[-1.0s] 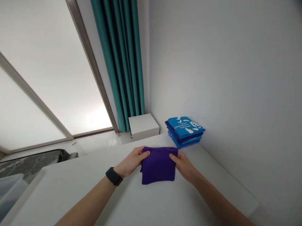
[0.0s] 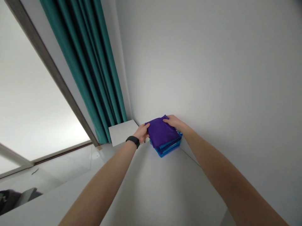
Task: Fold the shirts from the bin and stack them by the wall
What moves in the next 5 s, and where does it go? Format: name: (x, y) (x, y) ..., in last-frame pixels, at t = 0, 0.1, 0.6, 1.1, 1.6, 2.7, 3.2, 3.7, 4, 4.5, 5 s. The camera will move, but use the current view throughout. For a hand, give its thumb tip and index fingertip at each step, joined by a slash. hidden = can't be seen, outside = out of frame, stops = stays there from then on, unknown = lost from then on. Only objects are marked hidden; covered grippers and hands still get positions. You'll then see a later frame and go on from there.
left hand: (152, 122)/(154, 123) (152, 124)/(153, 125) (152, 127)/(146, 124) (158, 128)/(151, 120) (163, 134)/(161, 128) (163, 136)/(159, 131) (150, 132)/(151, 131) (164, 130)/(165, 122) (154, 130)/(154, 123) (147, 126)/(148, 121) (150, 127)/(152, 125)
right hand: (162, 120)/(162, 122) (163, 121)/(162, 122) (172, 131)/(171, 128) (175, 127)/(172, 125) (181, 130)/(177, 128) (181, 132)/(179, 129) (183, 144)/(180, 140) (174, 136)/(175, 125) (169, 133)/(169, 123) (174, 138)/(173, 128) (180, 142)/(182, 134)

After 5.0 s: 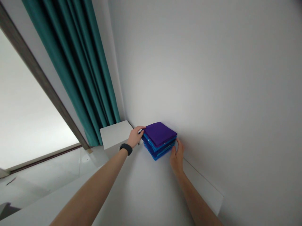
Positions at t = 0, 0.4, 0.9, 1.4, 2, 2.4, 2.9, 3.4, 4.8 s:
left hand: (144, 131)/(147, 128) (143, 131)/(146, 125) (150, 153)/(155, 144) (152, 159)/(156, 149) (150, 163)/(153, 152) (149, 163)/(152, 152) (149, 163)/(153, 152) (150, 163)/(153, 152) (145, 157)/(145, 146)
right hand: (174, 146)/(177, 138) (167, 156)/(169, 144) (161, 160)/(159, 148) (160, 160)/(158, 148) (171, 152)/(173, 141) (154, 132)/(152, 126) (148, 136)/(146, 128) (161, 131)/(158, 127) (168, 143)/(166, 134)

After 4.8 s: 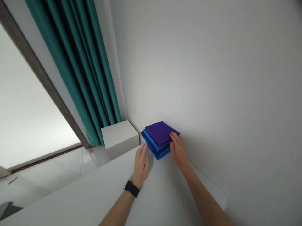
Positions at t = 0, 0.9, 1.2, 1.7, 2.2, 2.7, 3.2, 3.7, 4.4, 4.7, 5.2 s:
left hand: (148, 156)/(148, 145) (165, 145)/(157, 129) (159, 148)/(153, 132) (143, 170)/(146, 156) (115, 193)/(120, 184) outside outside outside outside unknown
right hand: (171, 142)/(169, 133) (175, 154)/(173, 145) (174, 155)/(173, 146) (163, 164)/(161, 153) (146, 178)/(140, 166) outside/(90, 214) outside outside outside outside outside

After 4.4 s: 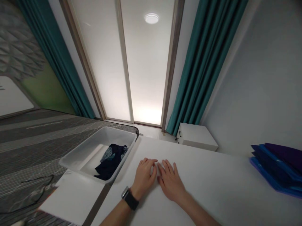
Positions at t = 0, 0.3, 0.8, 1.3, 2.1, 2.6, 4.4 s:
navy shirt with patterned sleeves: (111, 161) (111, 161) (111, 163) (111, 162) (125, 160) (144, 145) (178, 170)
left hand: (155, 166)/(158, 163) (132, 160)/(136, 158) (116, 160)/(118, 149) (118, 156)/(116, 155) (133, 148)/(125, 150) (128, 162)/(130, 143) (167, 160)/(165, 158)
right hand: (158, 176)/(158, 164) (143, 175)/(143, 163) (143, 175)/(142, 165) (144, 175)/(142, 165) (128, 158)/(130, 137) (153, 138)/(152, 135) (222, 170)/(222, 162)

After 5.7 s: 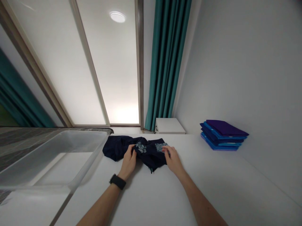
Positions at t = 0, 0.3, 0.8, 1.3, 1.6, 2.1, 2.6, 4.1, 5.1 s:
navy shirt with patterned sleeves: (141, 152) (138, 152) (143, 155) (144, 155) (143, 154) (145, 159) (145, 159) (148, 153) (147, 151)
left hand: (136, 148)/(138, 148) (132, 146)/(134, 146) (139, 156)/(141, 149) (138, 154)/(142, 154) (138, 152)/(140, 155) (144, 155)/(145, 153) (145, 158)/(149, 157) (144, 164)/(144, 165) (134, 143)/(134, 147)
right hand: (165, 152)/(163, 147) (160, 160)/(156, 154) (175, 149)/(173, 144) (176, 150)/(173, 144) (159, 158)/(154, 148) (159, 159)/(153, 155) (155, 163)/(151, 158) (171, 148)/(168, 144) (177, 157)/(175, 155)

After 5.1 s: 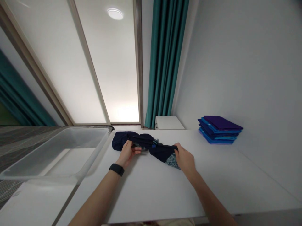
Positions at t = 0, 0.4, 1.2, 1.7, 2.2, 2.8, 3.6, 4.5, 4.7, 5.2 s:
navy shirt with patterned sleeves: (147, 144) (150, 136) (148, 154) (155, 119) (153, 122) (150, 136) (151, 144) (151, 151) (151, 155) (151, 154)
left hand: (135, 138)/(135, 141) (134, 121)/(134, 124) (137, 160)/(132, 163) (141, 114)/(143, 112) (134, 118)/(135, 116) (132, 143)/(131, 144) (131, 154)/(133, 153) (133, 170)/(135, 158) (133, 167)/(135, 157) (142, 152)/(142, 144)
right hand: (176, 150)/(173, 148) (179, 131)/(177, 134) (163, 161)/(162, 162) (175, 115)/(173, 115) (172, 119)/(170, 119) (170, 143)/(167, 142) (180, 153)/(174, 148) (187, 167)/(176, 162) (190, 171)/(179, 166) (166, 151)/(164, 144)

